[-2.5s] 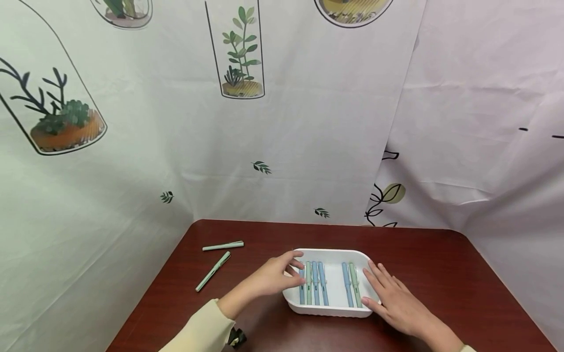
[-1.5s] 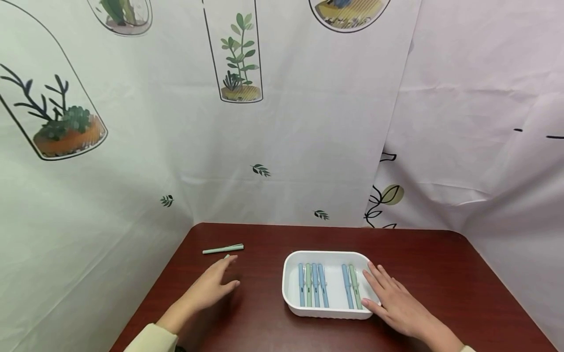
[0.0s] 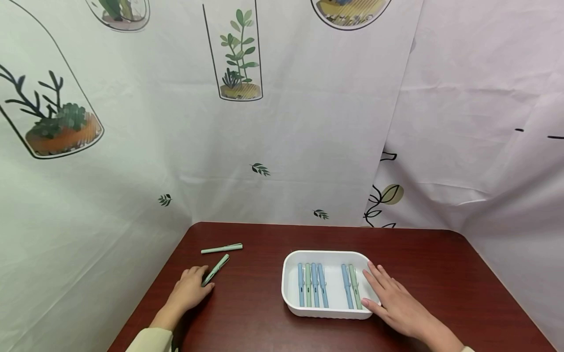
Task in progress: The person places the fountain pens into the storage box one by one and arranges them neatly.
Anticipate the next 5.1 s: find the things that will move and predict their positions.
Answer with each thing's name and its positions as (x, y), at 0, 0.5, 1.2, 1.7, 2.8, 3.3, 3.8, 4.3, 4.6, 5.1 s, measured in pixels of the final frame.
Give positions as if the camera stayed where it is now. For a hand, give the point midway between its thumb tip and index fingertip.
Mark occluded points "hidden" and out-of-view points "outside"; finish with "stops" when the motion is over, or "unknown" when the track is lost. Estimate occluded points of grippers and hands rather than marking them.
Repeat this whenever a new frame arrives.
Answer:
light green fountain pen: (212, 274) (214, 274) (228, 264) (240, 265) (267, 264) (280, 267) (292, 269) (301, 273) (306, 275) (316, 278)
left hand: (204, 280) (204, 284) (220, 275) (234, 276) (264, 276) (276, 277) (289, 279) (299, 285) (304, 289) (315, 290)

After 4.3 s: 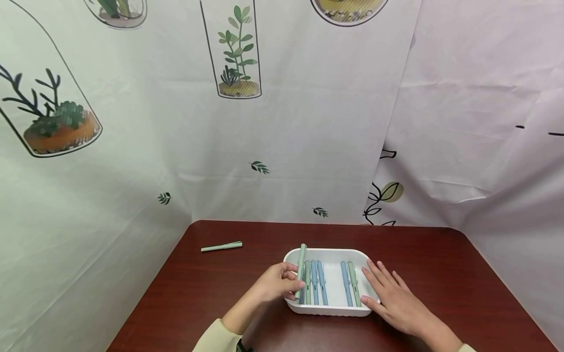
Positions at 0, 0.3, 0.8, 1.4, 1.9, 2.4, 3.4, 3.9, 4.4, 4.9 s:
light green fountain pen: (300, 271) (305, 273) (315, 275) (326, 280) (331, 280) (334, 281) stops
left hand: (299, 282) (303, 287) (314, 288) (325, 291) (331, 292) (334, 294) (339, 295) (329, 287) (312, 268) (279, 247)

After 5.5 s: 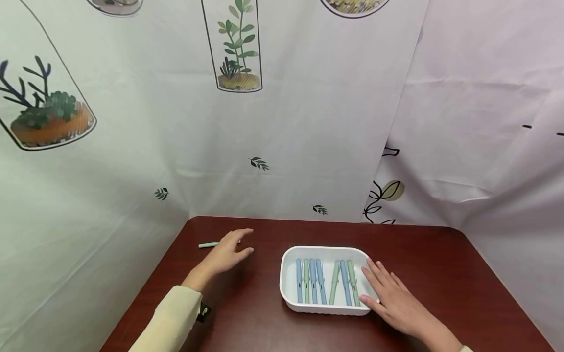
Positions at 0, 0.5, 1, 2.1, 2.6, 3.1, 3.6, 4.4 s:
light green fountain pen: (218, 243) (218, 243) (218, 243) (220, 245) (223, 242) (231, 233) (249, 237) (272, 248)
left hand: (247, 242) (232, 242) (222, 243) (214, 248) (212, 248) (223, 241) (244, 244) (267, 256)

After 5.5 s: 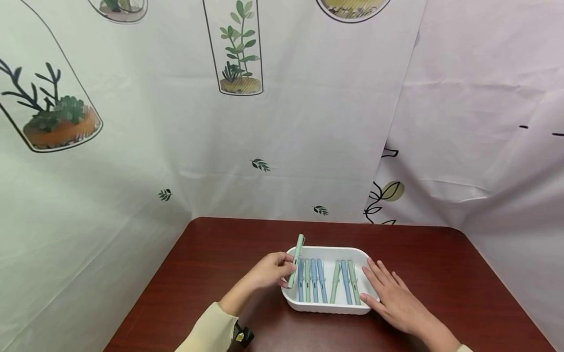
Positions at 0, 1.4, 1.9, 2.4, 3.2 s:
light green fountain pen: (295, 261) (321, 277) (324, 278) (327, 278) (331, 281)
left hand: (293, 271) (318, 290) (322, 289) (323, 289) unknown

